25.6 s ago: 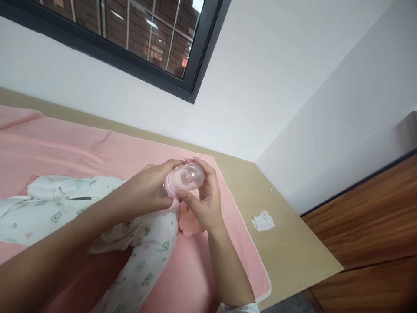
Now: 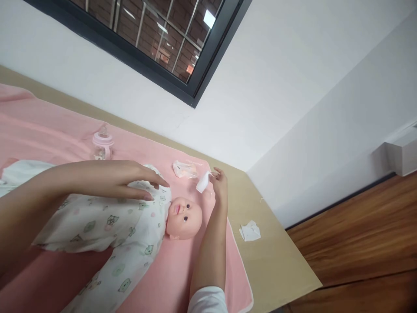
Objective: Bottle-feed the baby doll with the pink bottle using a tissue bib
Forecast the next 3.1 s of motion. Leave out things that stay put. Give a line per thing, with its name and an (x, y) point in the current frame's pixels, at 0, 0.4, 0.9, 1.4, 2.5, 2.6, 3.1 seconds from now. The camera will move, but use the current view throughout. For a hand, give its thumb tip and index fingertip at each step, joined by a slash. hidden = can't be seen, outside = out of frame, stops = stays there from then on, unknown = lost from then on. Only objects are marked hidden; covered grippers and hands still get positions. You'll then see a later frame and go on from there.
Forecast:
white tissue: (203, 182) (170, 196) (161, 198) (159, 190) (170, 213) stops
left hand: (151, 192)/(164, 186) (161, 189)/(176, 159) unknown
right hand: (210, 174)/(213, 168) (180, 182)/(175, 168) (183, 179)/(179, 161) (186, 170)/(191, 150) (188, 183)/(189, 179) stops

